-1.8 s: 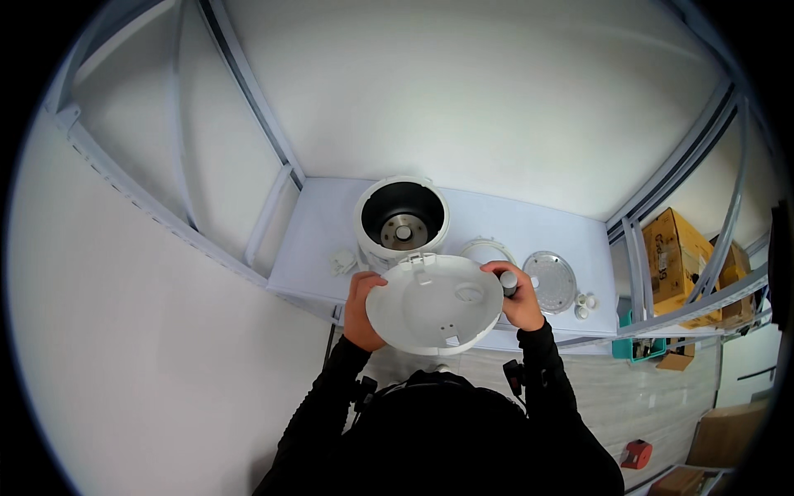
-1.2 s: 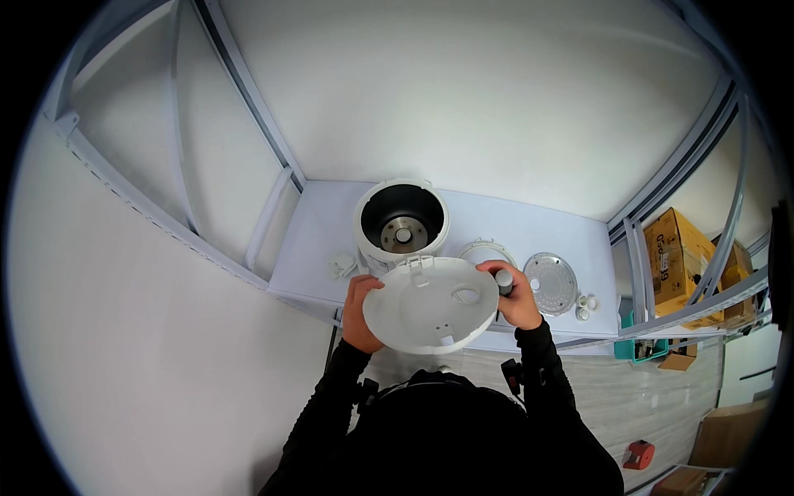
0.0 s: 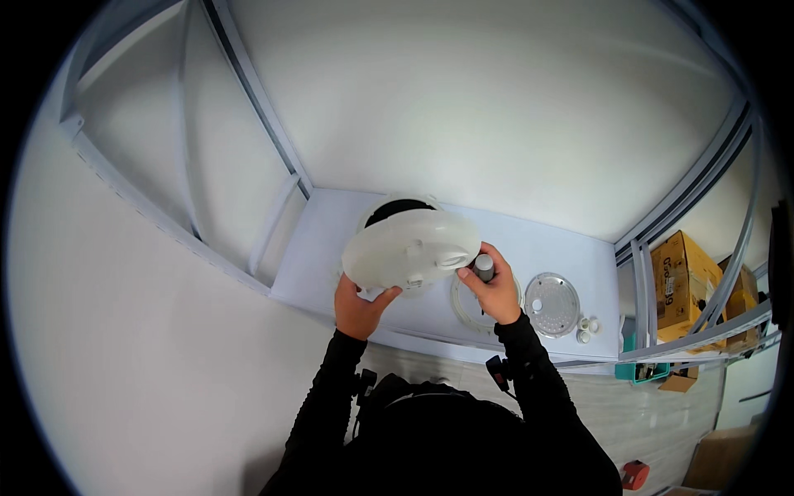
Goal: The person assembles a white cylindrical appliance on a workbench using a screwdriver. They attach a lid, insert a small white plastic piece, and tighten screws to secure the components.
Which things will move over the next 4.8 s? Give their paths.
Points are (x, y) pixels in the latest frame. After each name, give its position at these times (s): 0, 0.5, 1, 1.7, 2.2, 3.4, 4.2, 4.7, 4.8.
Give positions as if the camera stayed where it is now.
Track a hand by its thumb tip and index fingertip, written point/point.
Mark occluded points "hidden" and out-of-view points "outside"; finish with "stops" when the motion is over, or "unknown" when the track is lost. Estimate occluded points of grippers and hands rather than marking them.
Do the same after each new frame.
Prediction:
white round cooker lid: (411, 250) (413, 228) (412, 237) (411, 239) (411, 239) (415, 242) (404, 233) stops
gray-handled screwdriver: (484, 269) (473, 242) (469, 246) (465, 248) (467, 246) (472, 244) (440, 246) (441, 262) (443, 266)
small white plastic hinge cover: (342, 277) (342, 277) (342, 277) (342, 277) (342, 277) hidden (353, 279) (346, 268) (337, 257)
left hand: (397, 291)/(371, 265) (396, 263)/(358, 235) (391, 265)/(357, 236) (385, 258)/(359, 235) (389, 262)/(360, 237) (395, 290)/(353, 241) (361, 293)/(345, 266) (353, 278)/(338, 251) (348, 268)/(332, 240)
right hand: (459, 272)/(466, 245) (452, 236)/(462, 232) (448, 239)/(460, 248) (447, 241)/(461, 233) (446, 238)/(458, 231) (452, 238)/(465, 229) (416, 241)/(425, 231) (417, 254)/(428, 245) (419, 259)/(430, 248)

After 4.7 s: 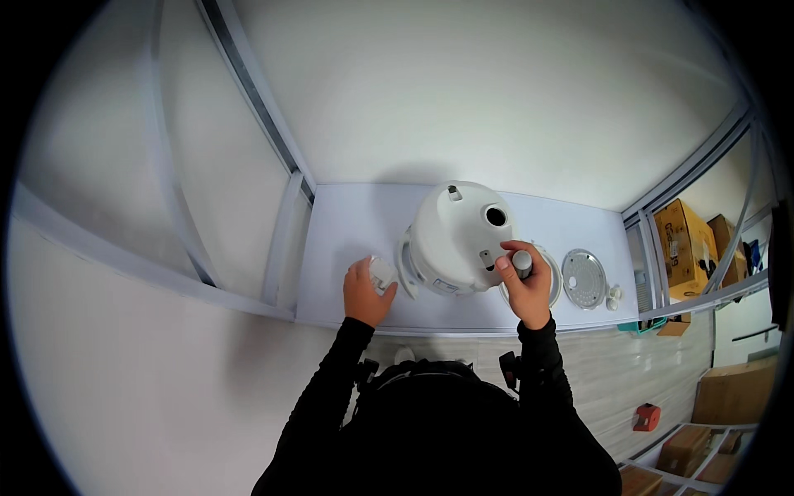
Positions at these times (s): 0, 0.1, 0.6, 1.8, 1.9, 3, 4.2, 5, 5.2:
gray-handled screwdriver: (522, 265) (524, 269) (520, 307) (507, 284) (507, 283) (501, 276) (516, 284) (546, 304) (523, 301)
small white plastic hinge cover: (382, 274) (380, 267) (481, 308) (483, 290) (483, 290) (477, 291) (486, 288) hidden hidden
left hand: (393, 285)/(370, 257) (396, 278)/(371, 249) (476, 318)/(460, 305) (482, 299)/(473, 285) (482, 298)/(473, 283) (472, 290)/(468, 267) (480, 292)/(474, 266) (416, 304)/(410, 296) (396, 299)/(388, 289)
right hand: (497, 260)/(503, 247) (498, 265)/(505, 250) (497, 314)/(499, 293) (487, 293)/(493, 276) (487, 293)/(493, 275) (484, 286)/(493, 268) (502, 292)/(509, 275) (553, 304)/(541, 277) (537, 303)/(524, 274)

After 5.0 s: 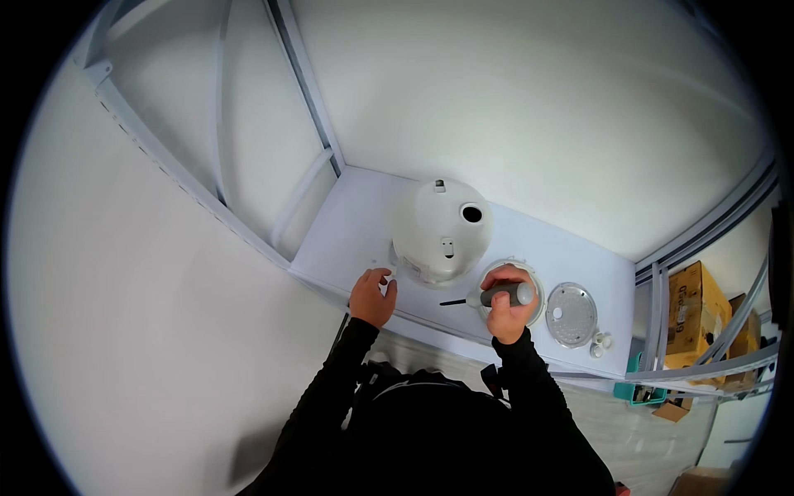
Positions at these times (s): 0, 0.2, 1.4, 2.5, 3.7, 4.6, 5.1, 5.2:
gray-handled screwdriver: (489, 298) (462, 284) (413, 296) (452, 415) (454, 350) stops
tiny metal screw: (373, 260) (376, 261) (390, 262) (426, 326) (449, 285) stops
left hand: (392, 282)/(388, 274) (379, 276)/(375, 265) (383, 260)/(385, 260) (422, 322)/(429, 328) (458, 300)/(458, 306) (459, 301)/(457, 307) (455, 301)/(459, 305) (453, 305)/(461, 303)
right hand: (492, 295)/(494, 272) (470, 287)/(475, 263) (416, 312)/(439, 296) (443, 435)/(463, 427) (447, 368)/(464, 355) (452, 362)/(467, 349) (453, 360)/(465, 350) (457, 358)/(462, 349)

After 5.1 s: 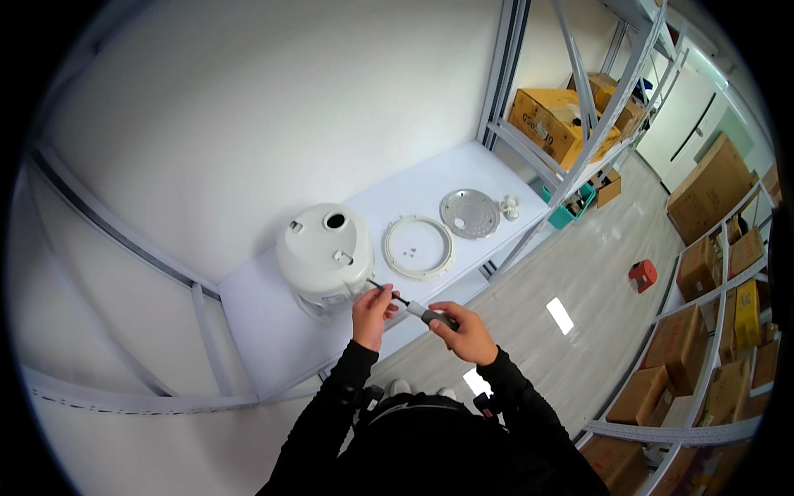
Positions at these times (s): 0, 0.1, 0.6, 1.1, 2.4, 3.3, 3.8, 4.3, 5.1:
left hand: (388, 289)/(393, 289) (389, 293)/(392, 287) (391, 290)/(392, 288) (405, 299)/(402, 287) (416, 303)/(412, 286) (412, 303)/(411, 291) (409, 302)/(409, 295) (409, 301)/(409, 291) (425, 328)/(420, 310)
right hand: (433, 323)/(432, 308) (434, 319)/(429, 311) (444, 316)/(445, 301) (440, 320)/(440, 306) (439, 315)/(439, 309) (437, 310)/(430, 305) (436, 311)/(429, 310) (438, 308)/(430, 308) (444, 336)/(438, 320)

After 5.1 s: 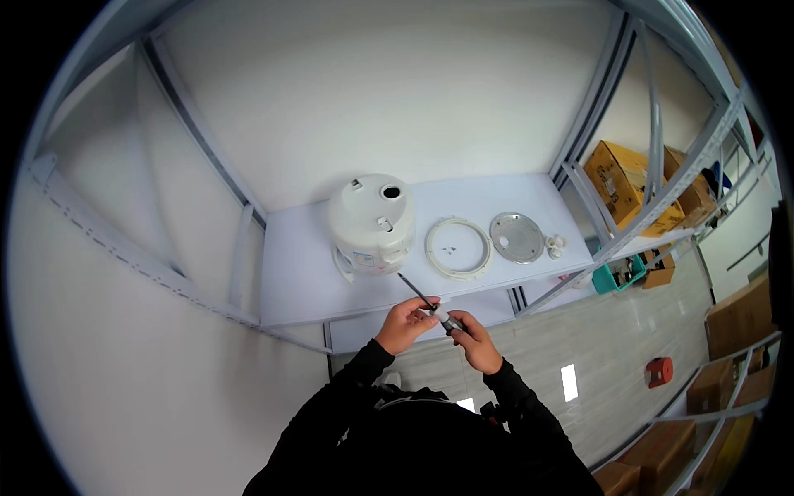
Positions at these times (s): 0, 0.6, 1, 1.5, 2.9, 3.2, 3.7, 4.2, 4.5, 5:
gray-handled screwdriver: (444, 317) (417, 283) (423, 242) (441, 218) (440, 207) (433, 206) (408, 194) stops
curved white lid handle: (341, 264) (341, 264) (341, 261) (340, 266) (359, 208) stops
left hand: (433, 319)/(435, 301) (355, 291)/(351, 290) (351, 272)/(337, 270) (344, 277)/(334, 276) (367, 225)/(352, 205) (367, 218)/(352, 200) (365, 218)/(351, 200) (369, 220)/(354, 203) (372, 217)/(357, 201) (369, 209)/(354, 195)
right hand: (447, 333)/(448, 317) (406, 294)/(413, 291) (409, 250)/(416, 254) (429, 226)/(433, 232) (434, 217)/(434, 216) (425, 218)/(429, 207) (398, 205)/(401, 203) (400, 204)/(402, 200) (400, 202)/(404, 200) (400, 203)/(399, 196)

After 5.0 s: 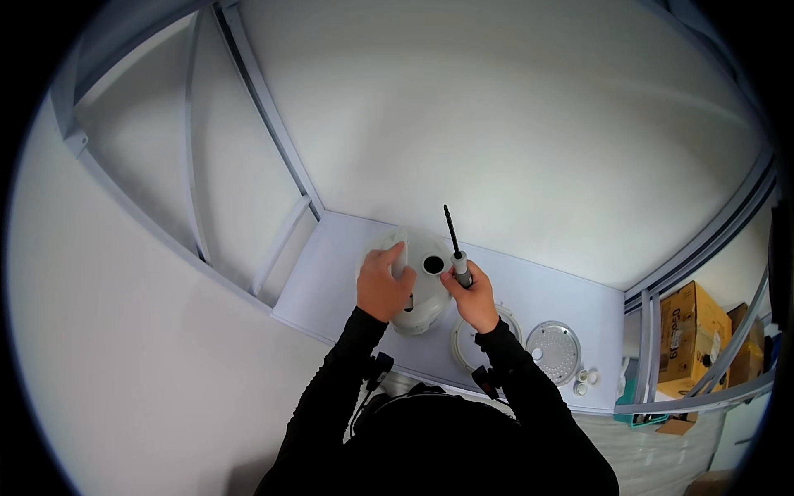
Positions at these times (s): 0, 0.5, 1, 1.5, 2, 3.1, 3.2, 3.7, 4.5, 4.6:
gray-handled screwdriver: (460, 267) (460, 266) (459, 268) (473, 269) (479, 277) (484, 301) (483, 303) (484, 310) (476, 276) (476, 274)
curved white lid handle: (401, 263) (402, 262) (406, 273) (405, 263) (403, 266) (399, 283) (398, 283) (395, 285) (406, 270) (408, 273)
left hand: (406, 269)/(400, 245) (413, 264)/(401, 244) (389, 268)/(360, 250) (400, 278)/(379, 256) (403, 291)/(389, 272) (407, 304)/(386, 273) (406, 303)/(385, 273) (395, 305)/(380, 277) (408, 299)/(402, 279) (409, 298)/(401, 279)
right hand: (443, 275)/(447, 266) (443, 275)/(447, 262) (443, 276)/(448, 275) (449, 276)/(456, 267) (450, 287)/(460, 278) (448, 309)/(462, 303) (448, 309)/(462, 304) (448, 314)/(462, 309) (453, 281)/(461, 279) (453, 280)/(461, 279)

